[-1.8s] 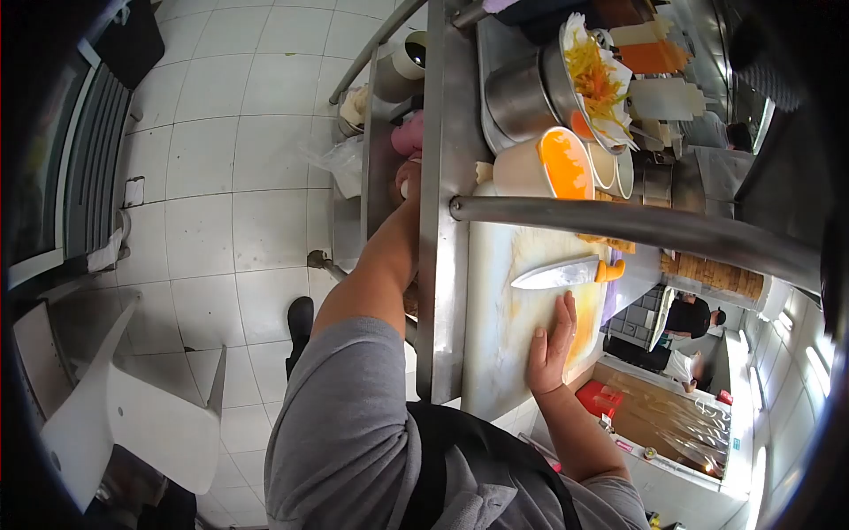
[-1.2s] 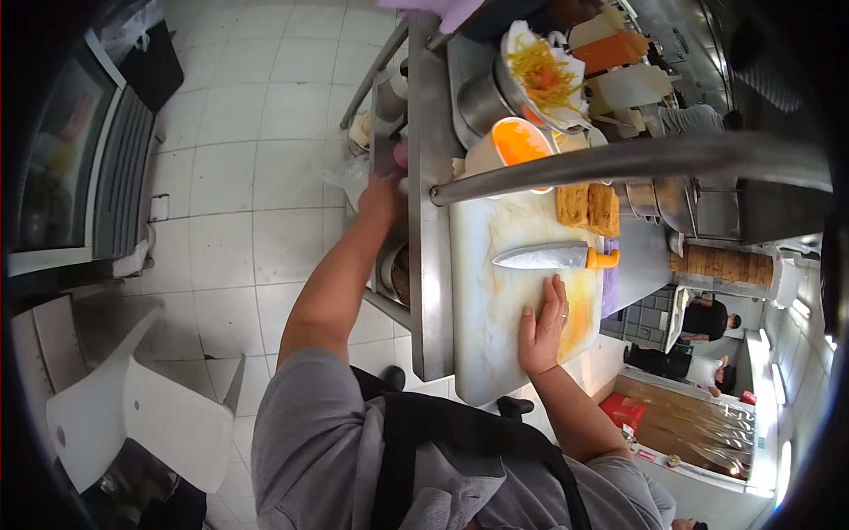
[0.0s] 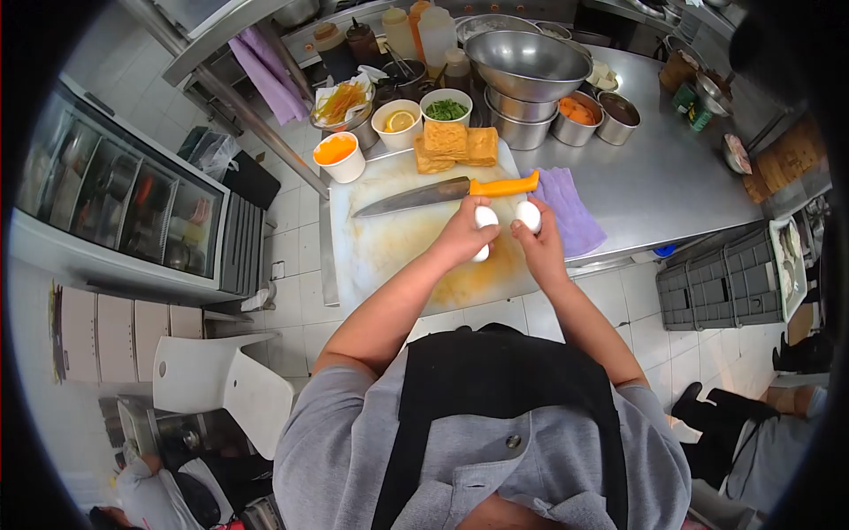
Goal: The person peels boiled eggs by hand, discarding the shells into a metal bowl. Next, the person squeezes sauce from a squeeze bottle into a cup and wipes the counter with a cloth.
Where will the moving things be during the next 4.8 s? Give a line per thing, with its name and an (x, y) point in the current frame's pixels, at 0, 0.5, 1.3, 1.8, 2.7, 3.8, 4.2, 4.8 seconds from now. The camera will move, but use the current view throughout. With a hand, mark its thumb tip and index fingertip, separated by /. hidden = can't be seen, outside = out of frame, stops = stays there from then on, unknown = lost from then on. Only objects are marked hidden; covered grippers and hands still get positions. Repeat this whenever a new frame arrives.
white boiled egg: (528, 216) (520, 212) (527, 129) (613, 100) (658, 179) (624, 175) (631, 177) (624, 180)
white boiled egg with a dark spot: (480, 250) (477, 245) (472, 235) stops
large steel mixing bowl: (528, 64) (528, 64) (528, 64) (528, 61) (608, 196) (621, 193) stops
left hand: (499, 225)/(489, 207) (494, 215)/(483, 188) (467, 199)/(443, 180) (508, 56)/(479, 75) (587, 204)/(568, 190) (632, 185)/(624, 159) (623, 187)/(624, 161) (628, 197)/(619, 166)
right hand: (515, 221)/(525, 200) (516, 223)/(522, 190) (528, 127)/(514, 114) (619, 85)/(604, 82) (662, 171)/(648, 163) (632, 170)/(614, 157) (634, 178)/(624, 168) (629, 180)/(622, 163)

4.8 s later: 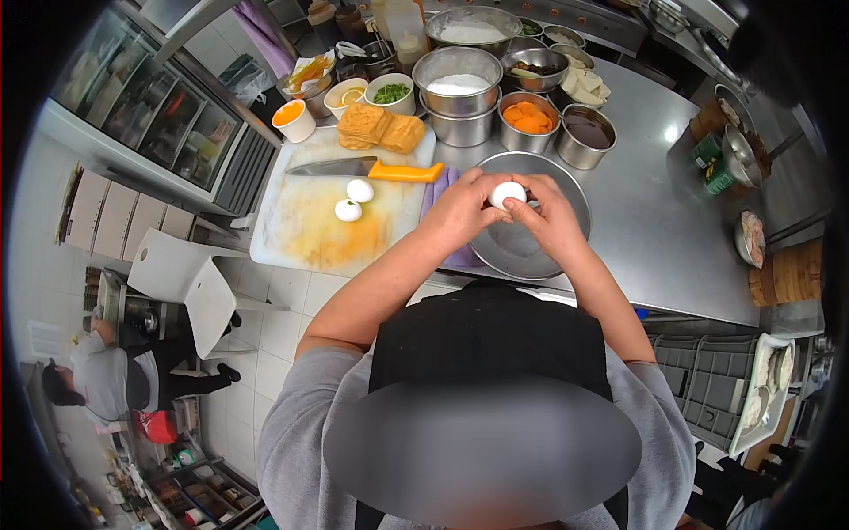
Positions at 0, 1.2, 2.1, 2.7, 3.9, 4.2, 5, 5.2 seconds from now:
white boiled egg: (508, 196) (503, 189) (504, 190) (498, 185) (504, 203) (505, 208) (510, 219) (510, 215)
left hand: (508, 217)/(510, 179) (501, 203)/(503, 170) (508, 205)/(504, 170) (504, 199)/(496, 165) (504, 210)/(507, 182) (506, 216)/(507, 187) (513, 230)/(515, 202) (514, 227)/(517, 198)
right hand: (508, 197)/(514, 175) (530, 209)/(530, 203) (520, 202)/(518, 191) (523, 204)/(525, 196) (536, 190)/(530, 184) (522, 207)/(520, 195) (535, 208)/(534, 201) (540, 207)/(537, 197)

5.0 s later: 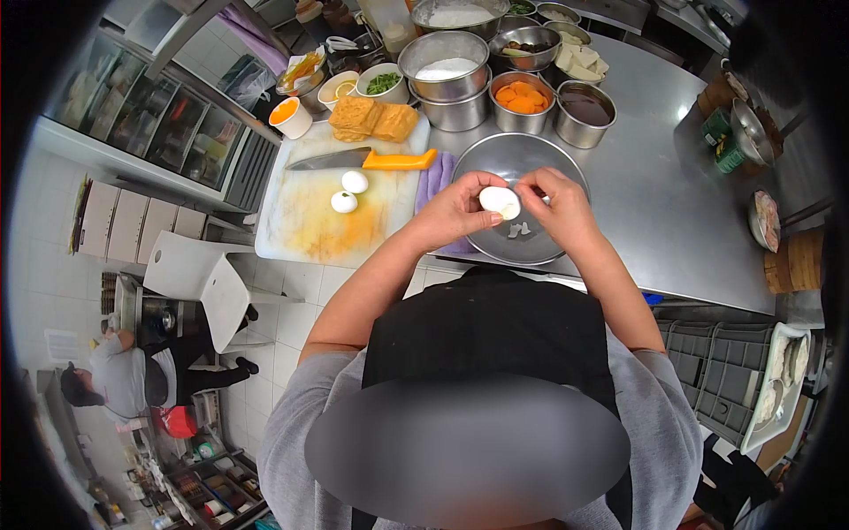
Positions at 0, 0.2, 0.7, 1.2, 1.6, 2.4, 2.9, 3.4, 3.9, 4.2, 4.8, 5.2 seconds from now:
right hand: (524, 189)/(523, 182) (530, 188)/(527, 179) (518, 200)/(514, 189) (525, 189)/(527, 184) (514, 197)/(510, 187) (509, 195)/(511, 192) (513, 197)/(510, 184) (517, 192)/(519, 188) (521, 192)/(514, 177) (517, 198)/(517, 189) (521, 196)/(524, 188) (516, 206)/(523, 202)

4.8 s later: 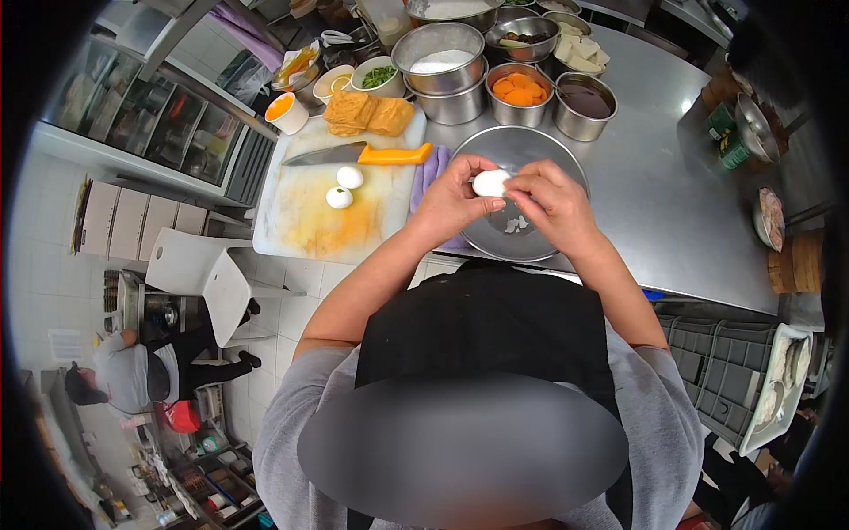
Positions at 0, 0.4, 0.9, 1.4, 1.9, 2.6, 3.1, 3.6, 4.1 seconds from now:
white boiled egg: (492, 184) (492, 188) (488, 183) (491, 181) (493, 181) (507, 184) (509, 190) stops
left hand: (502, 200)/(493, 164) (501, 203)/(495, 168) (495, 190)/(491, 166) (498, 190)/(492, 165) (499, 190)/(497, 166) (504, 187)/(513, 161) (512, 199)/(513, 172) (508, 197)/(511, 176) (505, 195)/(506, 172)
right hand: (516, 191)/(518, 184) (510, 202)/(517, 197) (532, 188)/(535, 181) (506, 182)/(504, 165) (509, 181)/(505, 163) (539, 175)/(533, 164) (520, 193)/(514, 172) (519, 184)/(511, 171) (518, 184)/(509, 175)

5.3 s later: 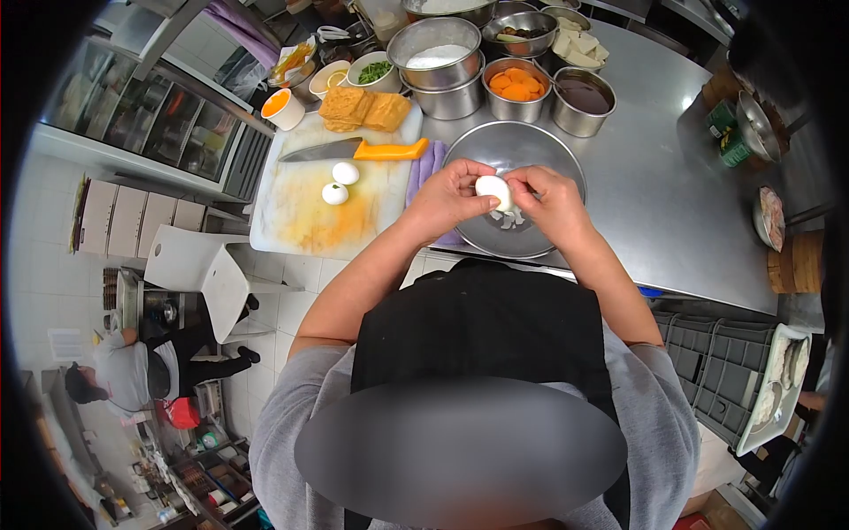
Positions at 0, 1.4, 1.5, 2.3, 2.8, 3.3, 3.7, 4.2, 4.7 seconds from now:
white boiled egg: (492, 192) (492, 191) (493, 191) (492, 205) (488, 193) (487, 197) (483, 194) (480, 187) (479, 171)
left hand: (495, 197)/(492, 171) (490, 201)/(498, 169) (491, 199)/(500, 167) (495, 203)/(501, 181) (488, 197)/(486, 171) (490, 204)/(482, 176) (487, 200)/(481, 175) (468, 186)/(482, 163) (488, 178)/(484, 152)

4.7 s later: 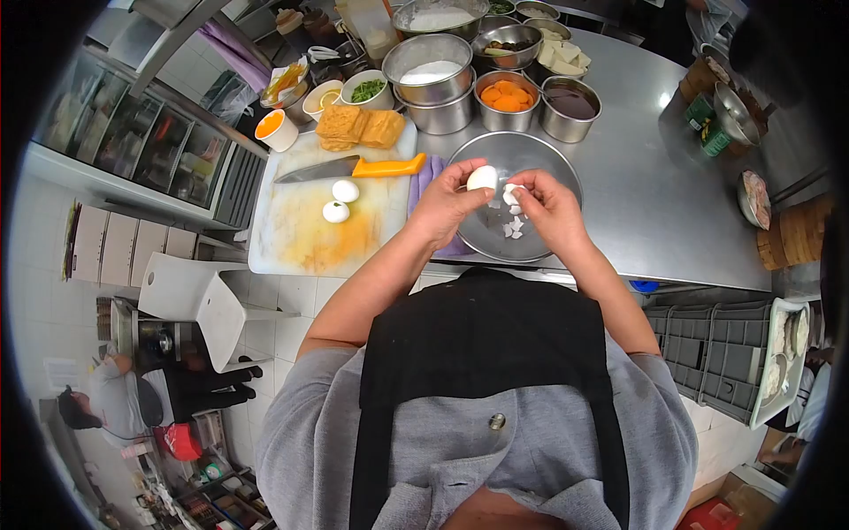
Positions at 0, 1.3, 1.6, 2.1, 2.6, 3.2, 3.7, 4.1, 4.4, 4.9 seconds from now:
white boiled egg: (482, 180) (483, 195) (483, 198) (486, 203) (478, 200) stops
left hand: (491, 185)/(484, 161) (488, 204)/(481, 180) (491, 206)/(486, 179) (488, 213)/(485, 185) (483, 205)/(481, 176) (479, 203)/(475, 179) (479, 191)/(472, 169) (485, 199)/(478, 168) (478, 191)/(485, 175) (488, 198)/(482, 180)
right hand: (515, 190)/(509, 181) (500, 195)/(494, 179) (500, 188)/(496, 177) (502, 193)/(494, 186) (488, 191)/(482, 181) (492, 190)/(483, 180) (501, 192)/(494, 175) (500, 197)/(493, 177) (511, 188)/(506, 175) (494, 191)/(489, 182)

